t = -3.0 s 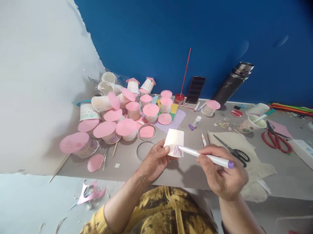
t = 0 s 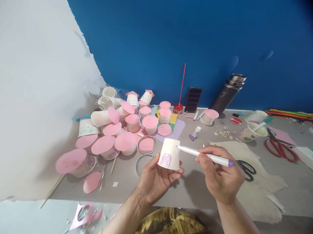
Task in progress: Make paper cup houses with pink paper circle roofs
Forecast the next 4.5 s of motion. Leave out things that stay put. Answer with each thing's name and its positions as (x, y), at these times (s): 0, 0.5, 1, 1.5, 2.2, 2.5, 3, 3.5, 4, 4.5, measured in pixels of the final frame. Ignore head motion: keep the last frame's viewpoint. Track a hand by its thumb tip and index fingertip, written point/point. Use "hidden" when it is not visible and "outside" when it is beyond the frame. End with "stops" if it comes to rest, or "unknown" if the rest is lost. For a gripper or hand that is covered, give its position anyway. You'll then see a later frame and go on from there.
white marker with purple end: (205, 156) (208, 157) (204, 157) (205, 157) (208, 157) (207, 162) (202, 164) (211, 163) (207, 161) (208, 163)
right hand: (200, 155)/(200, 154) (202, 156)/(202, 155) (199, 155)/(200, 154) (201, 155)/(200, 155) (203, 155)/(202, 155) (202, 160)/(201, 161) (196, 164)/(197, 163) (205, 162)/(205, 162) stops

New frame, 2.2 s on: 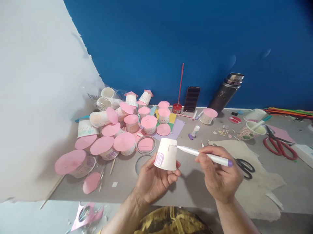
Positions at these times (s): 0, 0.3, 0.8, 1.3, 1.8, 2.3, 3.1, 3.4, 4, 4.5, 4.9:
white marker with purple end: (205, 156) (204, 161) (199, 163) (209, 162) (205, 160) (206, 162) (193, 165) (190, 164) (193, 164) (199, 163) (191, 168)
left hand: (163, 155)/(175, 155) (162, 154)/(175, 156) (161, 153)/(175, 156) (162, 154)/(176, 156) (161, 154)/(176, 156) (162, 155)/(176, 157) (169, 161)/(167, 152) stops
right hand: (200, 154)/(200, 154) (200, 159)/(199, 160) (194, 163)/(194, 161) (203, 161)/(203, 160) (200, 159)/(200, 159) (202, 160)/(201, 161) (187, 163)/(187, 165) (184, 162)/(184, 163) (186, 163)/(185, 164) (193, 162)/(193, 162) (186, 165)/(185, 168)

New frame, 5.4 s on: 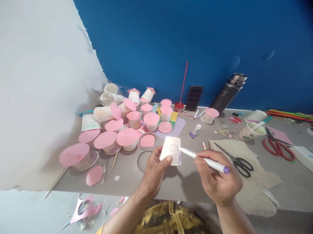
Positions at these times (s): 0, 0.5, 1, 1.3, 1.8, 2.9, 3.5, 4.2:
white paper cup with drawn door: (171, 150) (171, 150) (171, 150) (171, 150) (171, 151) (183, 160) (186, 171) (177, 153)
white marker with purple end: (203, 160) (201, 163) (195, 160) (201, 160) (200, 160) (196, 142) (203, 153) (221, 156)
left hand: (171, 156)/(169, 149) (171, 156)/(169, 149) (172, 157)/(168, 149) (172, 156)/(168, 149) (172, 157)/(168, 150) (172, 155)/(185, 159) (173, 175)/(174, 179) (169, 161)/(167, 162)
right hand: (197, 157)/(198, 158) (197, 160)/(197, 161) (191, 159)/(190, 159) (196, 158)/(197, 160) (194, 157)/(194, 159) (195, 146)/(190, 140) (198, 161)/(196, 149) (226, 165)/(218, 158)

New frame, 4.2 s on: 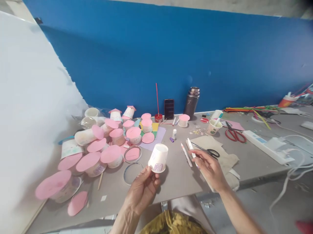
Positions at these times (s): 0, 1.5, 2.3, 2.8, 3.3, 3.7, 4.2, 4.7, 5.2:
white paper cup with drawn door: (158, 158) (159, 160) (162, 164) (159, 161) (156, 159) (154, 157) (153, 160) stops
white marker with teal end: (218, 120) (218, 120) (218, 120) (224, 122) (233, 124) (194, 156) (187, 171) stops
left hand: (152, 167)/(151, 168) (152, 167)/(150, 169) (155, 170)/(155, 174) unknown
right hand: (195, 156)/(191, 153) (190, 160)/(185, 152) (187, 155)/(188, 149) unknown

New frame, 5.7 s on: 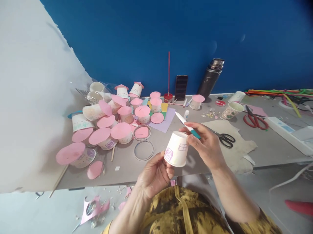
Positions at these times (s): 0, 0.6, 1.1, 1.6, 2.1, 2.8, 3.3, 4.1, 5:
white paper cup with drawn door: (177, 149) (178, 143) (172, 139) (172, 141) (174, 142) (174, 143) (182, 150) (177, 140) (177, 139)
white marker with teal end: (188, 125) (194, 124) (204, 159) (201, 161) (205, 161) (214, 159) (207, 133) (236, 151) (218, 157)
right hand: (186, 135)/(186, 126) (190, 133)/(193, 124) (204, 162)/(203, 157) (197, 161)/(197, 159) (201, 160)/(200, 157) (207, 159)/(206, 158) (206, 136)/(201, 129) (221, 150)/(219, 143) (205, 158)/(203, 157)

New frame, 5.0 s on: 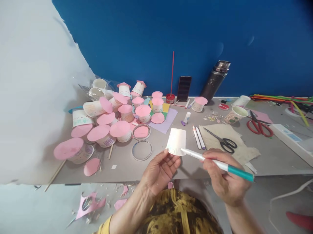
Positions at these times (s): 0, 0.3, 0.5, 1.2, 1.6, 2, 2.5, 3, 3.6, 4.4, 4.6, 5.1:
white paper cup with drawn door: (177, 142) (178, 144) (178, 144) (185, 153) (186, 151) (178, 145) (179, 145) (178, 146) (177, 147) stops
white marker with teal end: (217, 164) (218, 166) (222, 165) (210, 139) (207, 138) (224, 178) (219, 176) (220, 178) (227, 172) (227, 173) (230, 175) (228, 179)
left hand: (167, 152)/(168, 152) (168, 153)/(169, 152) (168, 153)/(168, 152) (171, 157)/(173, 156) (178, 159)/(178, 159) (168, 153)/(170, 153) (169, 154)/(171, 154) (168, 155)/(171, 152) (168, 156)/(173, 148) (167, 157)/(171, 150) stops
right hand: (204, 163)/(202, 162) (207, 163)/(204, 163) (210, 163)/(207, 162) (203, 142)/(201, 133) (197, 141)/(199, 132) (212, 176)/(209, 167) (204, 171)/(203, 167) (207, 171)/(206, 167) (212, 170)/(210, 166) (213, 171)/(211, 168) (212, 172)/(211, 169) (209, 174)/(210, 170)

